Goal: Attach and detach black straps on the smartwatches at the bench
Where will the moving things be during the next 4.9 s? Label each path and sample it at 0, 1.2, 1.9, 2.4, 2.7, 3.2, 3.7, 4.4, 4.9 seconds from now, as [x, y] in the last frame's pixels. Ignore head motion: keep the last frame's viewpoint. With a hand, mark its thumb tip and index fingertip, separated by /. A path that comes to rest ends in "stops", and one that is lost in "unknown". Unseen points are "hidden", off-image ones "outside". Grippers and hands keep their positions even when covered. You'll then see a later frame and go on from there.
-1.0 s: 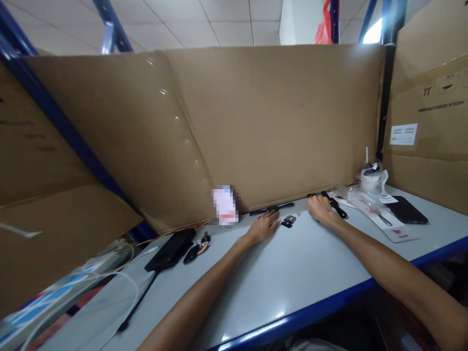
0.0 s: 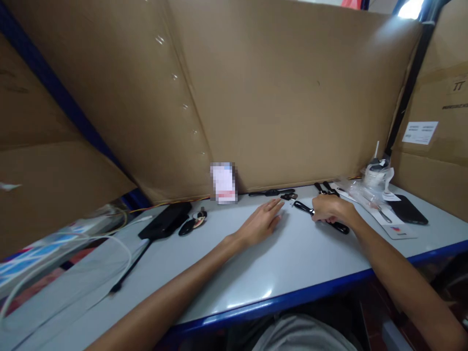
black smartwatch with strap: [320, 215] [272, 220] [266, 219] [268, 219] [269, 220] [270, 220] [269, 221] [274, 220] [274, 219]
left hand: [280, 216]/[285, 204] [262, 223]/[273, 216] [257, 226]/[271, 220] [259, 226]/[271, 220] [261, 226]/[272, 220] [261, 226]/[273, 219] [261, 226]/[271, 220] [262, 226]/[267, 220] [261, 226]/[267, 223]
right hand: [319, 220]/[323, 223] [276, 218]/[280, 217] [275, 220]/[283, 218] [275, 219]/[284, 221] [276, 218]/[285, 220] [277, 218]/[286, 221] [276, 219]/[284, 220] [284, 213]/[286, 221] [282, 213]/[287, 221]

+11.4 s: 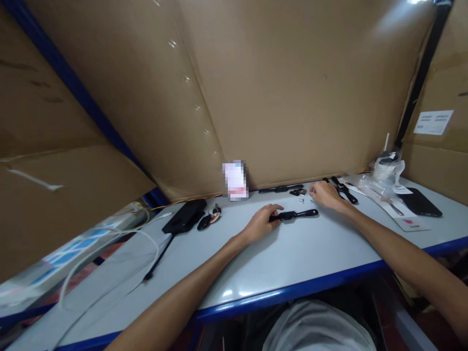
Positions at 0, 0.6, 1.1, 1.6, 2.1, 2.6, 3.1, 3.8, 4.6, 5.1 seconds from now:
black smartwatch with strap: [288, 215] [281, 214] [281, 214] [279, 212] [279, 210] [271, 205] [271, 205] [273, 210] stops
small black strap connector: [295, 193] [295, 193] [295, 193] [295, 193] [295, 193] [295, 193] [300, 198] [299, 204] [302, 203] [305, 202]
left hand: [277, 221]/[284, 211] [278, 221]/[282, 214] [277, 220]/[284, 212] [276, 216]/[283, 211] [268, 215]/[275, 208] [260, 210]/[265, 204] [260, 209]/[266, 204] [273, 214]/[279, 211] [276, 209]/[273, 214] [277, 217]/[273, 216]
right hand: [311, 195]/[310, 196] [290, 216]/[285, 218] [291, 216]/[287, 217] [291, 215]/[288, 217] [322, 187]/[320, 183] [302, 195]/[297, 192] [309, 206]/[310, 208] [301, 205]/[299, 195] [303, 203]/[300, 199] [306, 203]/[307, 201]

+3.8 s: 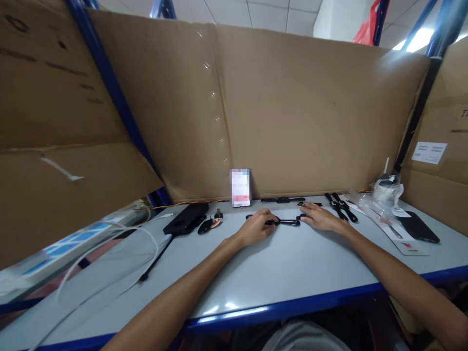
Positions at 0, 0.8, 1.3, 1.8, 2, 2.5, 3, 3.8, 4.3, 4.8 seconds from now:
black smartwatch with strap: [273, 221] [271, 220] [273, 223] [273, 217] [273, 216] [282, 204] stops
small gray square watch part: hidden hidden hidden hidden hidden hidden [291, 218] [320, 222] [316, 219] [313, 217]
small gray square watch part: hidden hidden hidden hidden hidden hidden [273, 219] [278, 237] [288, 233] [294, 229]
left hand: [273, 225]/[279, 223] [277, 221]/[273, 225] [277, 228]/[273, 227] [267, 227]/[276, 223] [267, 224]/[274, 217] [279, 230]/[280, 216] [276, 224]/[280, 217] [285, 240]/[285, 238] [295, 247]/[301, 231] [295, 235]/[296, 236]
right hand: [302, 219]/[300, 208] [303, 217]/[300, 212] [307, 217]/[308, 215] [306, 218]/[305, 216] [308, 217]/[305, 215] [307, 217]/[304, 213] [300, 230]/[295, 234] [323, 218]/[326, 220] [303, 215]/[294, 214] [339, 210]/[340, 208]

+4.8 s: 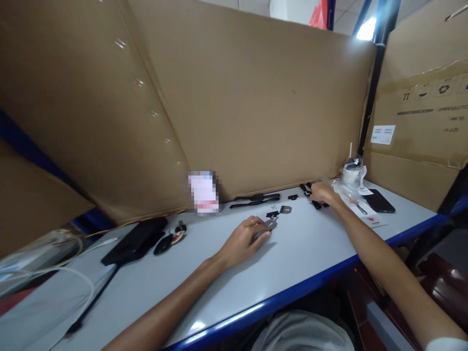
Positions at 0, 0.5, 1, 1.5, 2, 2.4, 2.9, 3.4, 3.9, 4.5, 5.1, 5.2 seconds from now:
black smartwatch with strap: [310, 195] [311, 194] [318, 192] [264, 209] [267, 217] [261, 211] [259, 213] [259, 213] [259, 213] [258, 215] [256, 209] [256, 209]
small gray square watch part: [269, 225] [282, 218] [282, 218] [282, 218] [282, 218] [282, 218] hidden hidden hidden hidden hidden hidden
left hand: [269, 231]/[272, 232] [273, 239]/[279, 225] [262, 222]/[267, 219] [255, 219]/[259, 208] [266, 224]/[262, 235] [257, 218]/[256, 229] [257, 220]/[257, 227] [257, 221]/[258, 227] [256, 221]/[257, 228] [257, 221]/[257, 230] [258, 215]/[254, 228] [257, 215]/[253, 228]
right hand: [313, 198]/[314, 196] [313, 201]/[315, 202] [315, 189]/[315, 192] [277, 203]/[288, 210] [276, 212]/[287, 215] [272, 197]/[272, 200] [263, 219]/[266, 220] [264, 218]/[266, 221] [264, 219]/[265, 219] [265, 221]/[264, 219] [268, 218]/[262, 220] [269, 216]/[264, 218]

